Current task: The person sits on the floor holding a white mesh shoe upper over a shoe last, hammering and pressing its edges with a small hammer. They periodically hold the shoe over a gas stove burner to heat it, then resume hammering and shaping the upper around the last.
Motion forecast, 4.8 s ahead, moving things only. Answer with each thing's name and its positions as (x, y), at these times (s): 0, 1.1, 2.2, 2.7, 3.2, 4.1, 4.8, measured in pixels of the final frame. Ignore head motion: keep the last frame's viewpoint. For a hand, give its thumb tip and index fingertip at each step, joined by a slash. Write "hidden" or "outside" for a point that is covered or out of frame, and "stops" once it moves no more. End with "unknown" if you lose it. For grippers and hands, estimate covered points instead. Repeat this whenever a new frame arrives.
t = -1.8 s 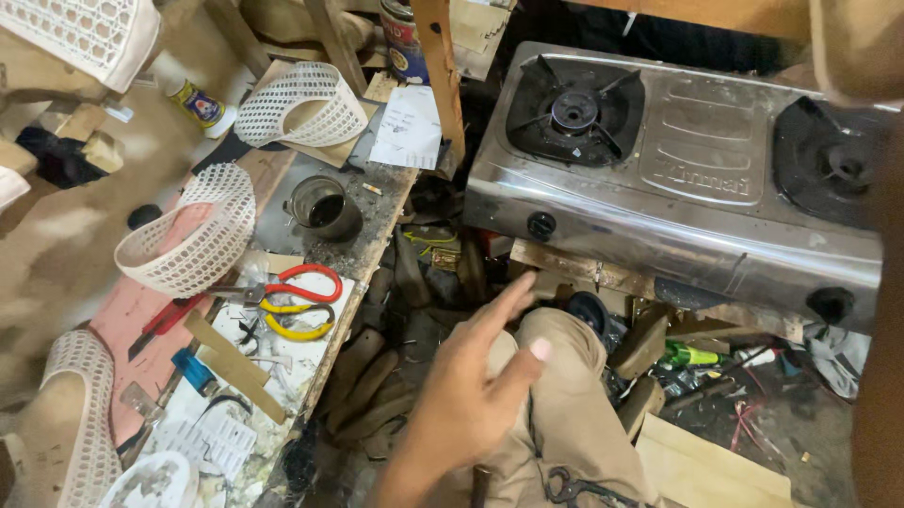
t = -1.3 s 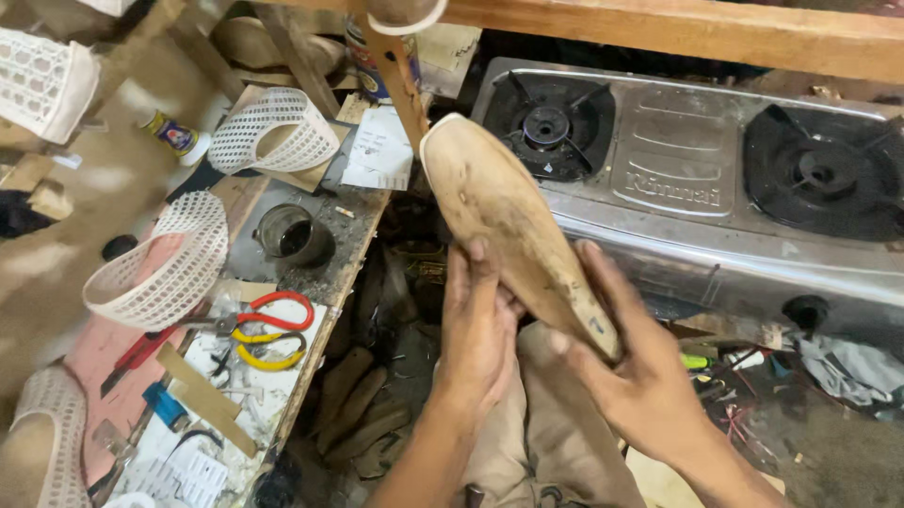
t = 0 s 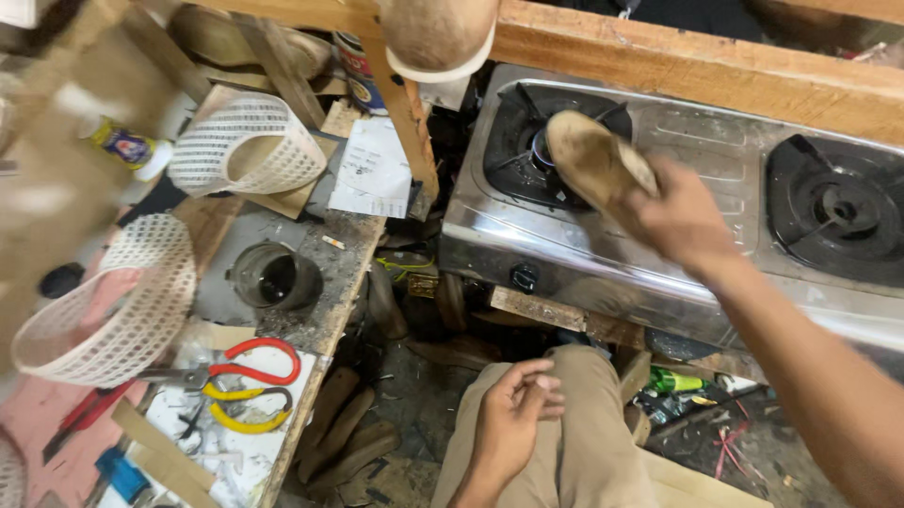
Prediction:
wooden shoe last: (605, 172) (519, 432) (526, 447) (515, 490) (551, 483) (551, 483) (523, 465)
white mesh shoe upper: (113, 306) (113, 306) (82, 316) (527, 198) (591, 372) (540, 438) (537, 436)
left hand: (546, 377)/(552, 363) (474, 441)/(452, 380) (119, 402)/(63, 414) (498, 273)/(476, 255) (483, 426)/(483, 393) (455, 451)/(437, 409) (471, 474)/(444, 431)
right hand: (618, 198)/(626, 170) (599, 378)/(589, 372) (604, 386)/(598, 368) (555, 429)/(541, 403) (727, 371)/(674, 350) (622, 430)/(604, 422) (625, 426)/(616, 421)

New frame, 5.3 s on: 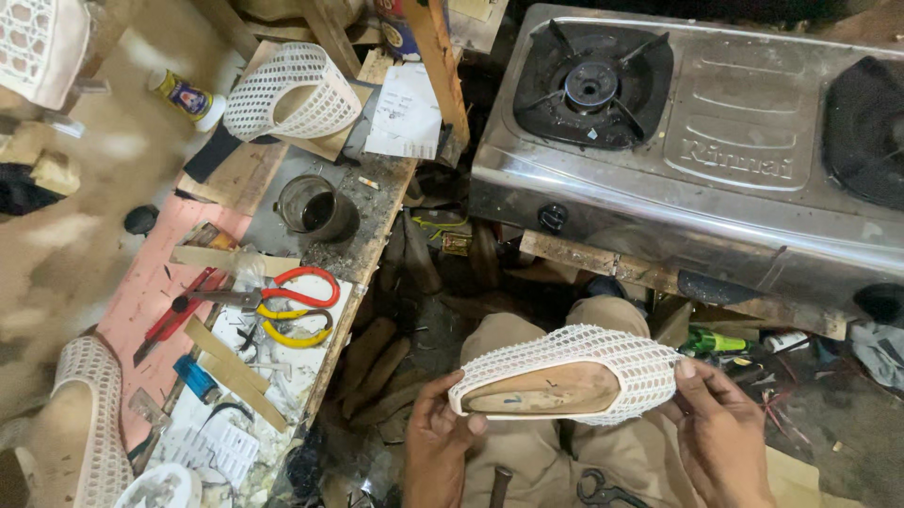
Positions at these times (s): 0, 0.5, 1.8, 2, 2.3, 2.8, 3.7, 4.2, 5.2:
wooden shoe last: (548, 388) (526, 400) (371, 479) outside hidden outside (387, 413) (423, 476) (390, 421)
white mesh shoe upper: (568, 375) (581, 361) (460, 371) (468, 378) (475, 388) (457, 391) (428, 358) (468, 364) (427, 356)
dark metal pincers: (612, 492) (612, 492) (598, 427) (566, 426) (539, 430) (463, 409) (575, 464) (584, 480) outside
small black-handled hammer: (500, 490) (500, 490) (500, 490) (500, 490) (500, 490) (500, 490) (500, 490) (578, 425) (487, 507)
left hand: (485, 418)/(461, 377) (497, 417)/(446, 350) (444, 348)/(443, 295) (456, 360)/(455, 309) (484, 395)/(483, 348) (457, 386)/(462, 335) (383, 302)/(385, 283) (446, 330)/(436, 298) (409, 338)/(388, 309)
right hand: (689, 371)/(674, 362) (712, 372)/(703, 357) (607, 429)/(599, 414) (561, 436)/(555, 408) (544, 415)/(545, 442) (507, 415)/(494, 352) (574, 487)/(560, 452) (557, 450)/(535, 426) outside/(504, 470)

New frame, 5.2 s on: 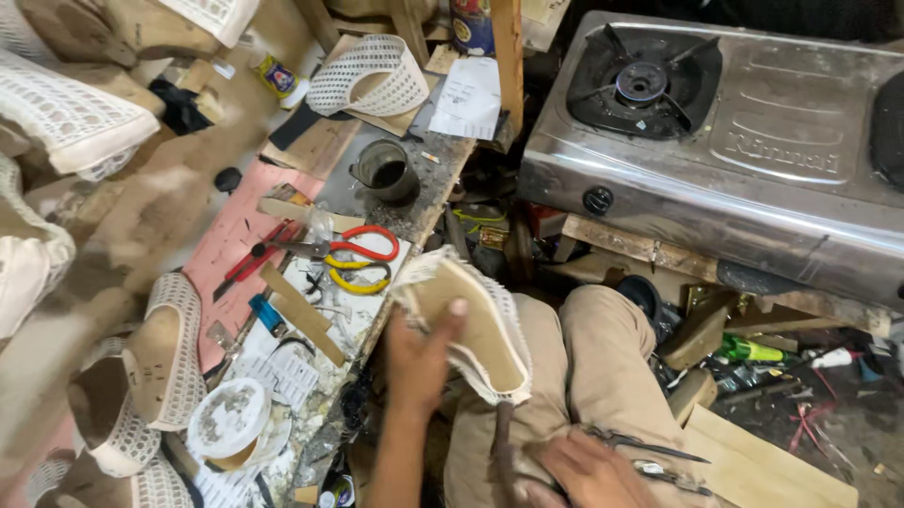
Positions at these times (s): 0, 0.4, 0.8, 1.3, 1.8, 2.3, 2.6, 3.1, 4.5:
wooden shoe last: (470, 327) (560, 388) (561, 434) (567, 445) (513, 334) (512, 386) (515, 362) (517, 377) (500, 344)
white mesh shoe upper: (473, 325) (528, 391) (552, 399) (562, 407) (513, 332) (509, 388) (518, 366) (521, 368) (501, 339)
dark metal pincers: (636, 450) (636, 450) (636, 450) (636, 450) (636, 450) (636, 450) (626, 454) (578, 356) (574, 367)
left hand: (459, 305)/(440, 280) (478, 338)/(459, 289) (522, 397)/(532, 374) (513, 394)/(530, 397) (533, 402)/(556, 371) (522, 403)/(525, 339) (517, 368)/(494, 323) (544, 379)/(502, 329) (486, 341)/(454, 292)
right hand: (532, 481)/(536, 444) (609, 431)/(588, 399) (603, 398)/(570, 386) (615, 398)/(590, 395) (569, 291)/(547, 310) (547, 383)/(532, 338) (633, 481)/(643, 444) (581, 393)/(581, 383) (545, 393)/(538, 386)

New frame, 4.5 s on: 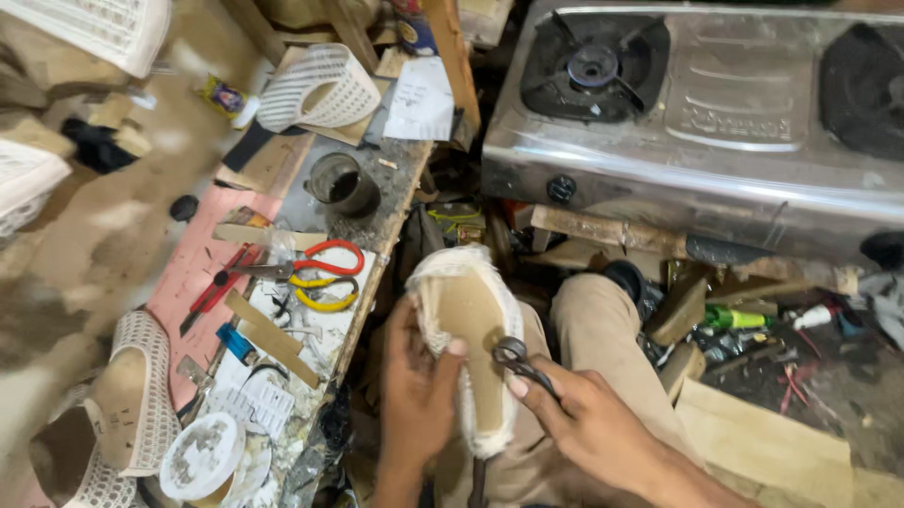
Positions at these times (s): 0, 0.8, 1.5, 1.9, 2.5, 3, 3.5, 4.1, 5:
wooden shoe last: (472, 346) (508, 342) (507, 334) (502, 332) (488, 345) (486, 355) (528, 394) (507, 351) (647, 185)
white mesh shoe upper: (472, 341) (510, 333) (507, 327) (502, 329) (488, 342) (483, 350) (525, 387) (497, 366) (630, 182)
dark metal pincers: (525, 370) (513, 387) (498, 387) (512, 379) (477, 385) (505, 416) (602, 474) stops
left hand: (456, 345)/(420, 299) (502, 408)/(474, 364) (485, 397)/(476, 348) (477, 396)/(473, 351) (455, 366)/(451, 339) (457, 382)/(449, 342) (503, 401)/(501, 361) (476, 364)/(379, 336) (540, 346)/(539, 323)
right hand: (522, 390)/(516, 383) (550, 411)/(562, 415) (548, 412)/(530, 389) (553, 442)/(535, 388) (525, 418)/(510, 388) (539, 440)/(535, 419) (556, 369)/(549, 318) (567, 424)/(581, 347) (668, 229)/(687, 200)

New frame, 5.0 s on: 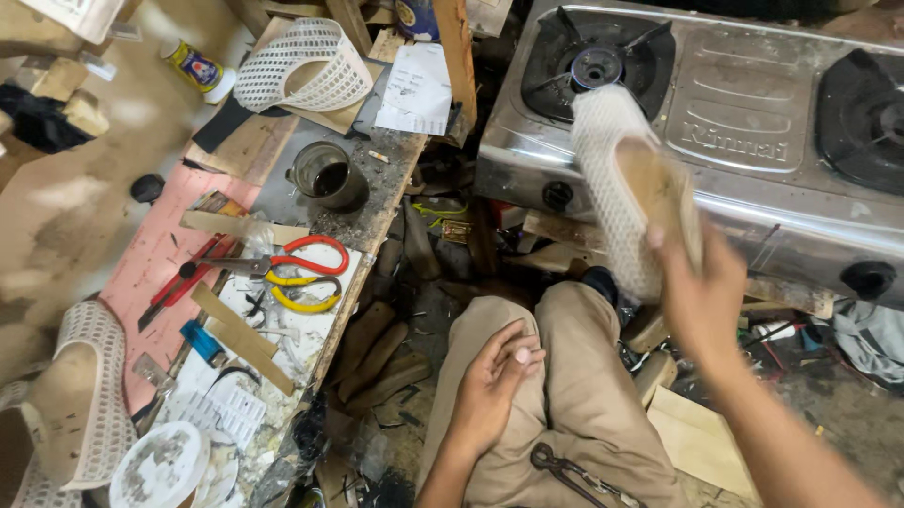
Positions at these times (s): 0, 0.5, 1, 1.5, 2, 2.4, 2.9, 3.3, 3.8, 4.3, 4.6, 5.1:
wooden shoe last: (643, 195) (617, 131) (566, 361) (576, 367) (583, 385) (578, 384) (575, 386) (585, 395) (578, 395) (572, 396) (590, 404) (576, 400)
white mesh shoe upper: (626, 190) (600, 143) (566, 358) (576, 364) (583, 382) (574, 381) (571, 382) (586, 392) (575, 393) (569, 394) (590, 404) (573, 400)
dark metal pincers: (576, 476) (576, 476) (572, 486) (630, 429) (596, 351) (593, 346) (587, 339) (599, 337) (588, 341) (579, 340) (605, 336) (586, 343)
left hand: (524, 351)/(523, 326) (534, 345)/(530, 315) (582, 310)/(565, 279) (599, 332)/(577, 290) (603, 344)/(584, 302) (564, 338)/(559, 313) (553, 336)/(559, 309) (578, 346)/(570, 316) (560, 336)/(561, 316) (548, 333)/(567, 327) (586, 347)/(580, 321) (560, 332)/(573, 321)
right hand: (661, 241)/(681, 212) (651, 139)/(647, 133) (571, 483)/(562, 458) (623, 441)/(617, 415) (631, 359)/(630, 337) (634, 361)/(621, 339) (624, 353)/(602, 329) (629, 356)/(624, 333) (623, 358)/(618, 338) (616, 357)/(603, 334) (634, 360)/(629, 338) (624, 359)/(614, 337)

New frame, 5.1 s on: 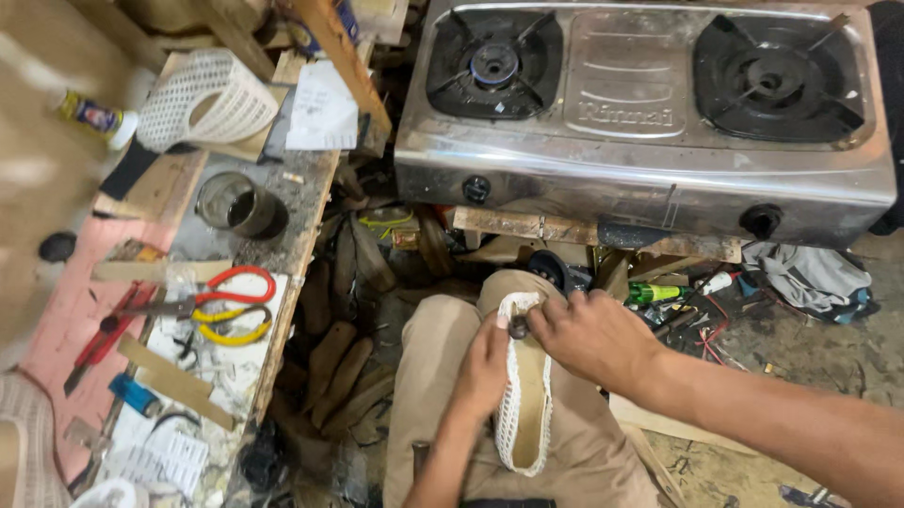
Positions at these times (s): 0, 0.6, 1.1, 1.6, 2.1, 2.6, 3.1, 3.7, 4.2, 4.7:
wooden shoe last: (527, 384) (525, 390) (523, 390) (521, 392) (519, 398) (535, 408) (517, 401) (441, 372) (445, 381) (421, 379)
white mesh shoe upper: (524, 384) (521, 388) (519, 389) (518, 390) (515, 395) (531, 405) (515, 396) (430, 363) (459, 388) (430, 378)
dark metal pincers: (521, 327) (516, 323) (513, 325) (511, 324) (522, 345) (552, 371) (550, 365) (511, 340) (515, 368) (475, 388)
left hand: (501, 321)/(514, 308) (495, 321)/(512, 310) (489, 318)/(512, 323) (489, 322)/(502, 309) (485, 330)/(501, 320) (509, 350)/(525, 330) (498, 345)/(500, 326) (428, 363)/(431, 321) (472, 408)/(448, 359) (431, 414)/(413, 358)
right hand: (563, 336)/(552, 316) (557, 338)/(555, 316) (558, 338)/(552, 318) (551, 358)/(541, 337) (533, 381)/(534, 369) (537, 379)/(550, 394) (541, 378)/(538, 378) (482, 346)/(471, 347) (486, 391)/(483, 360) (516, 431)/(477, 377)

